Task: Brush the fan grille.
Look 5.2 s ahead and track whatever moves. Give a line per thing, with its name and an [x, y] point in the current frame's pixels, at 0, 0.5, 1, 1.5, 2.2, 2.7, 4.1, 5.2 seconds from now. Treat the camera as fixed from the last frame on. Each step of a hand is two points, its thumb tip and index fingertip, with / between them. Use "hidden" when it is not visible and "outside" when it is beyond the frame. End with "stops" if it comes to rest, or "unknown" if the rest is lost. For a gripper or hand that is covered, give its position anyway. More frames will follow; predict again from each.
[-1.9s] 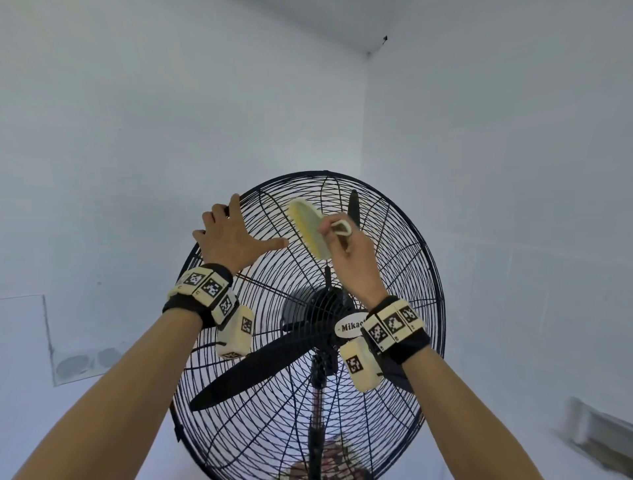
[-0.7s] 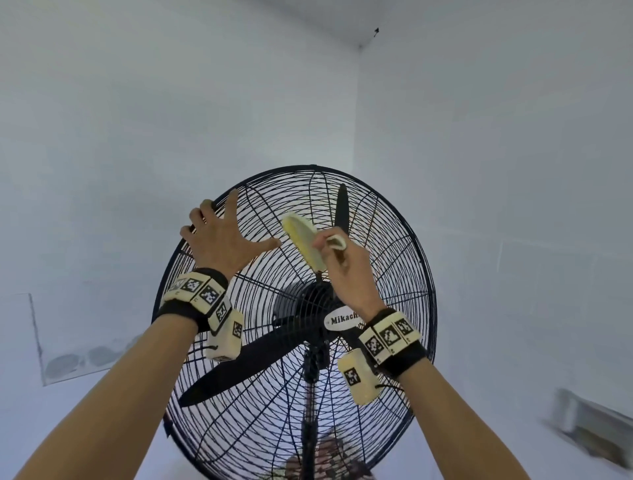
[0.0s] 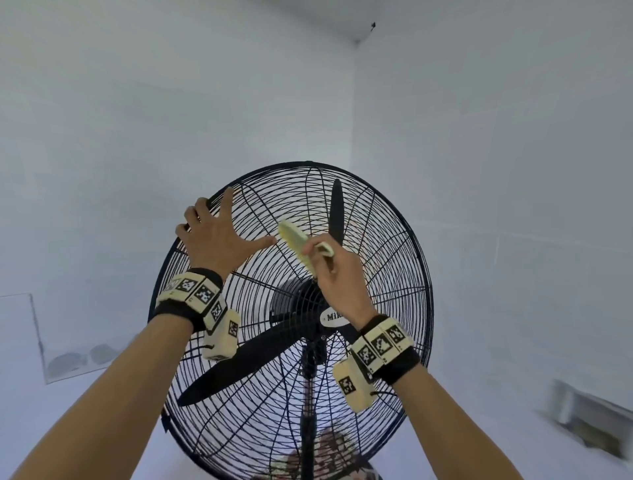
pale green scrub brush with yellow bristles: [298, 242] [333, 246] [319, 258] [331, 269] [333, 279] [333, 282] [236, 166] [265, 192]
right hand: [314, 248]/[308, 247] [344, 256]/[338, 254] [331, 273]/[324, 272] [346, 276]/[340, 275] [348, 289]/[343, 291] [342, 301]/[335, 301] [219, 126]/[223, 136] [270, 179]/[264, 167]

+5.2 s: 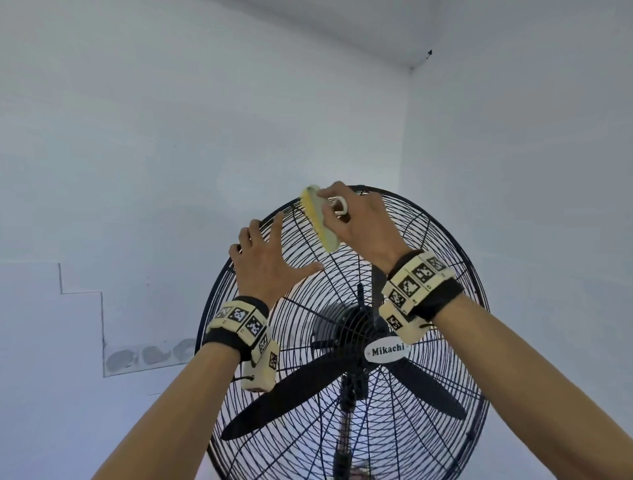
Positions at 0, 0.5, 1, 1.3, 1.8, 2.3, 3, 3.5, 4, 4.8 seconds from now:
pale green scrub brush with yellow bristles: [319, 217] [329, 240] [328, 226] [337, 248] [339, 254] [361, 290] [368, 292] [378, 317] [391, 347] [392, 355]
left hand: [323, 260]/[274, 214] [324, 261]/[275, 214] [325, 262]/[277, 215] [323, 261]/[276, 213] [324, 261]/[276, 213] [323, 261]/[274, 214] [320, 268]/[270, 222] [301, 291]/[241, 252] [296, 292]/[237, 255] [288, 305]/[229, 264]
right hand: [326, 205]/[321, 192] [329, 223]/[318, 201] [333, 228]/[327, 197] [343, 238]/[333, 212] [344, 252]/[335, 224] [355, 276]/[346, 255] [373, 293]/[361, 263] [383, 318]/[369, 292] [386, 336]/[374, 312] [389, 340]/[381, 315]

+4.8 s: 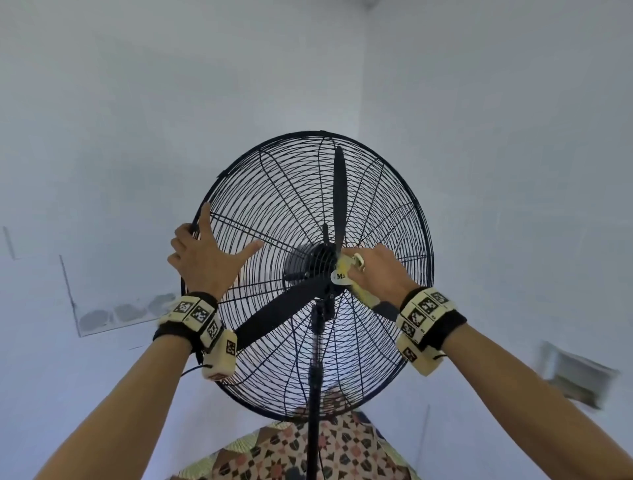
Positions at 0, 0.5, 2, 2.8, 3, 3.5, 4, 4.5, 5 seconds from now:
pale green scrub brush with yellow bristles: [351, 275] [264, 155] [224, 150] [210, 203] [245, 150] [242, 152] [255, 156] [232, 198] [233, 198]
left hand: [260, 240]/[200, 208] [254, 240]/[199, 217] [246, 245]/[203, 218] [250, 243]/[206, 218] [250, 244]/[205, 217] [252, 244]/[205, 216] [268, 219]/[220, 191] [262, 227]/[214, 199] [261, 231]/[213, 201]
right hand: [348, 263]/[342, 245] [264, 153]/[265, 143] [247, 158]/[237, 148] [257, 213]/[214, 199] [281, 179]/[245, 152] [271, 178]/[240, 150] [270, 166]/[264, 154] [255, 199]/[250, 191] [258, 196]/[253, 185]

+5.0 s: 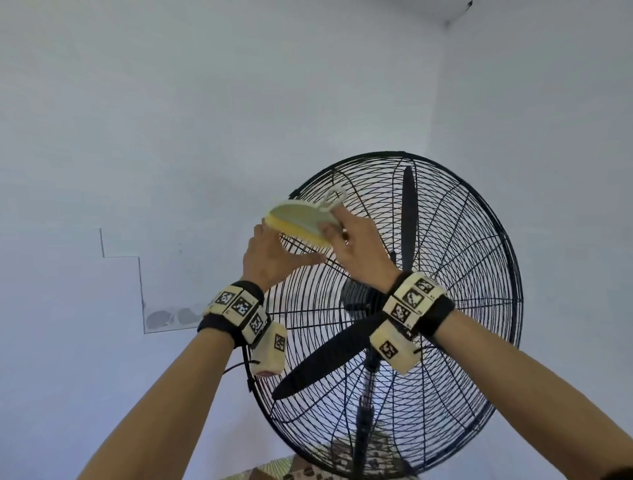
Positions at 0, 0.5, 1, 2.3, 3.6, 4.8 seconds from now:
pale green scrub brush with yellow bristles: [302, 221] [346, 205] [375, 194] [392, 221] [390, 276] [395, 304]
left hand: [326, 257]/[279, 220] [326, 257]/[274, 218] [327, 257]/[275, 219] [323, 211]/[292, 208] stops
right hand: [328, 220]/[322, 208] [368, 208]/[368, 195] [388, 200]/[390, 191] [406, 229]/[402, 225] [404, 287]/[403, 283] [398, 337]/[396, 335]

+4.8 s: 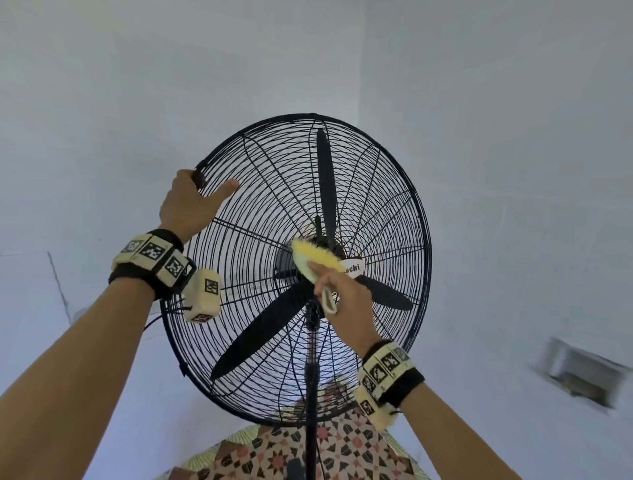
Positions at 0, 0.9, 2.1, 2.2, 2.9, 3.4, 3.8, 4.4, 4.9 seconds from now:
pale green scrub brush with yellow bristles: [315, 263] [326, 262] [161, 184] [189, 190] [199, 200] [223, 211] [272, 237] [247, 228] [269, 240]
left hand: [236, 178]/[203, 181] [237, 178]/[203, 182] [220, 236]/[186, 233] [220, 237]/[187, 233] [221, 236]/[186, 232] [224, 236]/[184, 228] [240, 244]/[177, 217] [240, 245]/[178, 218] [255, 257]/[175, 214]
right hand: [321, 294]/[317, 291] [343, 282]/[340, 282] [149, 170]/[140, 169] [156, 166]/[157, 171] [180, 174]/[172, 172] [224, 211]/[216, 198] [266, 238]/[255, 217] [259, 238]/[241, 213] [282, 252]/[267, 229]

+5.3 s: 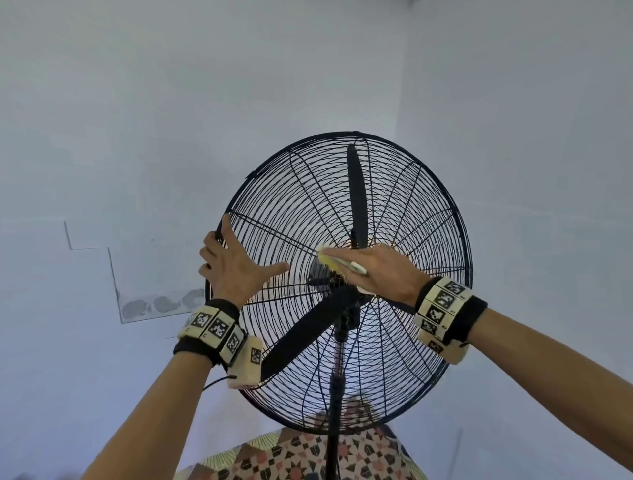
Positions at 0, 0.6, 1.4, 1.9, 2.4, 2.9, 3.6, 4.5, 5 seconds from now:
pale green scrub brush with yellow bristles: [337, 263] [365, 274] [363, 275] [324, 258] [350, 271] [221, 218] [205, 225] [212, 258] [201, 307]
left hand: [288, 264]/[222, 220] [288, 264]/[222, 221] [289, 264]/[223, 221] [288, 265]/[221, 222] [280, 276]/[213, 238] [257, 315]/[224, 290] [254, 320]/[229, 294] [256, 321]/[233, 295] [254, 320]/[236, 296]
right hand: [340, 269]/[327, 248] [356, 272]/[350, 258] [359, 279]/[349, 262] [335, 275]/[319, 251] [347, 271]/[339, 254] [236, 232]/[223, 214] [236, 243]/[210, 226] [235, 273]/[216, 262] [227, 300]/[205, 291]

